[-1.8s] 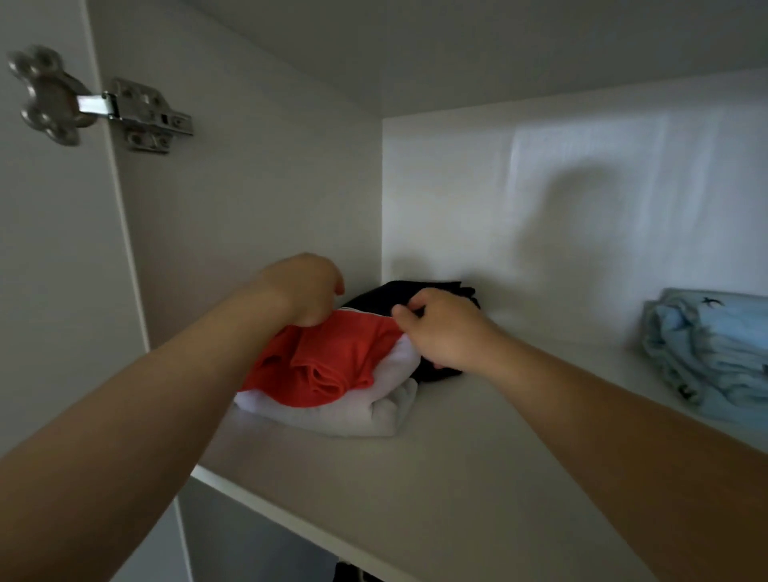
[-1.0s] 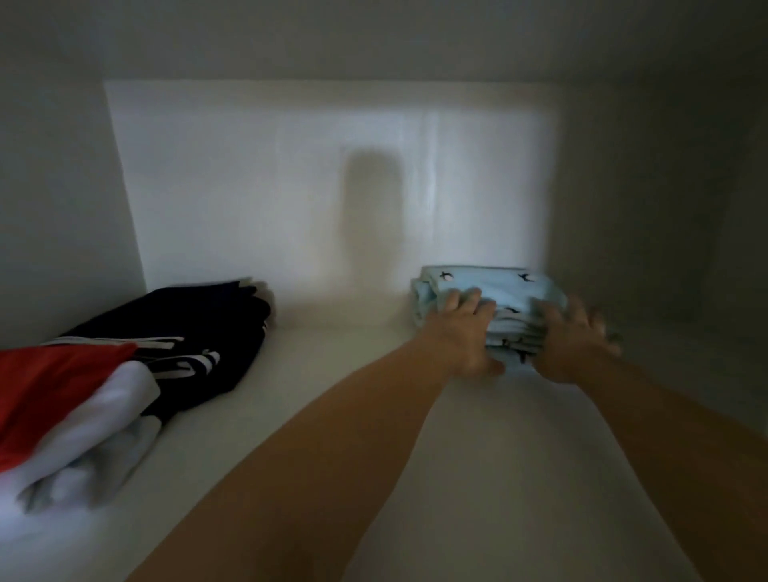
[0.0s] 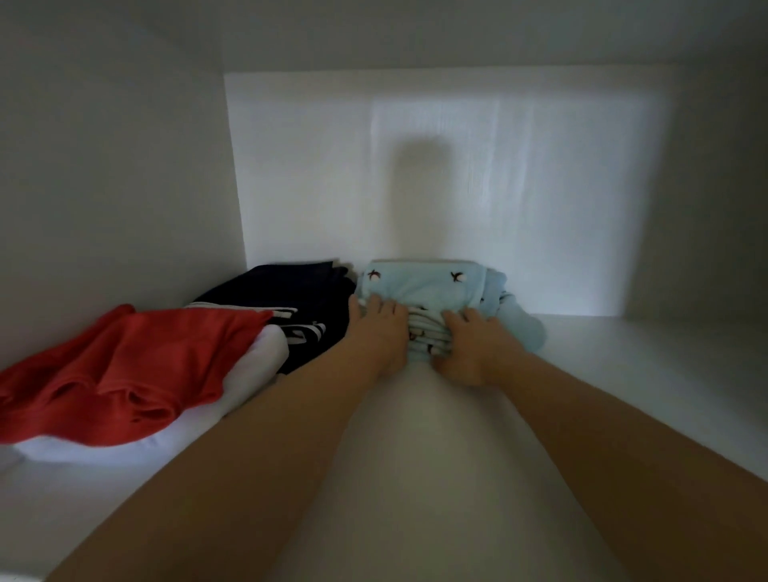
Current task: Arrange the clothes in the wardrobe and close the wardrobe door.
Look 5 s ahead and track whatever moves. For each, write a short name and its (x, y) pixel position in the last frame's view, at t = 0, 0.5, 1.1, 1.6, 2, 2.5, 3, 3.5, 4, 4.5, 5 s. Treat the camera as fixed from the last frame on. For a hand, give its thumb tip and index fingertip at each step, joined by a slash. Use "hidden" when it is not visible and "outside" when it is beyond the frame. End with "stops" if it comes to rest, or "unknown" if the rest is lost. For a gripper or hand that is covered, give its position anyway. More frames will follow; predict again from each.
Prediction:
folded light blue bird-print garment: (434, 305) (425, 342) stops
olive brown garment: hidden outside outside outside outside outside outside outside outside outside (379, 578)
left hand: (393, 347)/(394, 305) (425, 445)/(421, 461) outside outside outside outside outside outside outside outside/(314, 561) outside/(379, 570)
right hand: (430, 356)/(445, 315) (486, 433)/(491, 414) outside outside outside outside outside outside/(534, 577) outside outside outside

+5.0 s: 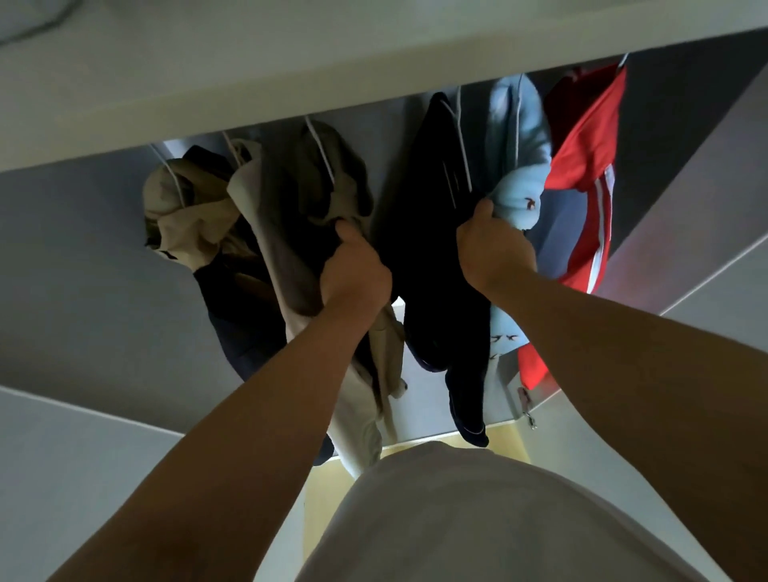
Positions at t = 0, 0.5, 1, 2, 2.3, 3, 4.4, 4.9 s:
black jacket with white piping: (442, 264) (456, 269) (451, 254) stops
olive brown garment: (346, 252) (396, 246) (384, 242) stops
white sweatshirt: (294, 282) (294, 282) (294, 282) (332, 315) (339, 316) (426, 483) stops
black jacket with tan hood: (216, 258) (216, 258) (246, 297) (240, 311) (232, 309) outside hidden hidden
white wardrobe door with black knob: (60, 474) (60, 474) (60, 474) (60, 474) (60, 474) (60, 474) (5, 495) (58, 309)
left hand: (370, 264)/(333, 223) (413, 243)/(390, 220) (244, 277)/(208, 241) (246, 317)/(209, 253) (252, 326)/(215, 276) outside outside (278, 430)/(263, 326)
right hand: (478, 243)/(477, 224) (476, 233)/(480, 217) (289, 234)/(307, 218) (327, 282)/(324, 267) (328, 262)/(351, 261) outside outside outside/(565, 508)

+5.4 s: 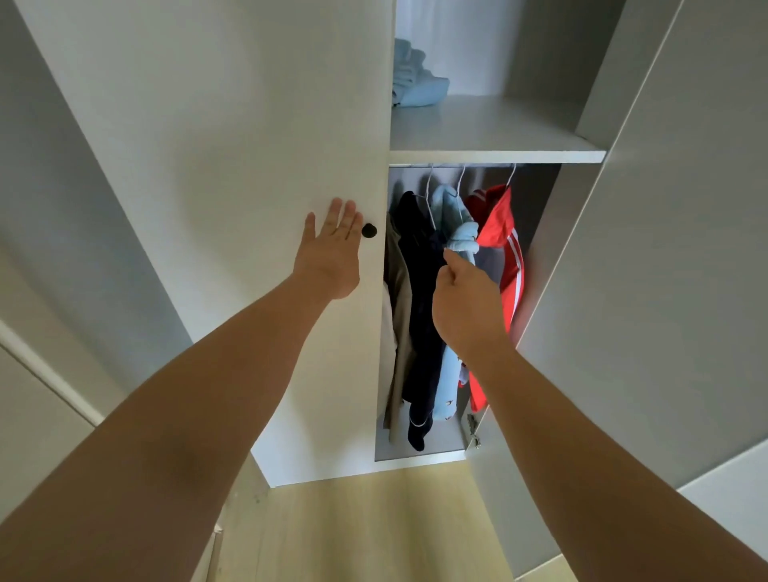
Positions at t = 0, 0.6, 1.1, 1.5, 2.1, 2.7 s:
white wardrobe door with black knob: (660, 288) (660, 288) outside (645, 293) (509, 224) (516, 200)
left hand: (339, 256)/(354, 209) (573, 354)/(590, 352) (616, 365)/(635, 369) (508, 296)/(493, 294) (380, 269)/(369, 237) (369, 258)/(361, 220)
right hand: (451, 274)/(444, 260) (692, 365)/(750, 348) outside (626, 334)/(599, 296) (458, 258)/(444, 214) (441, 238)/(428, 197)

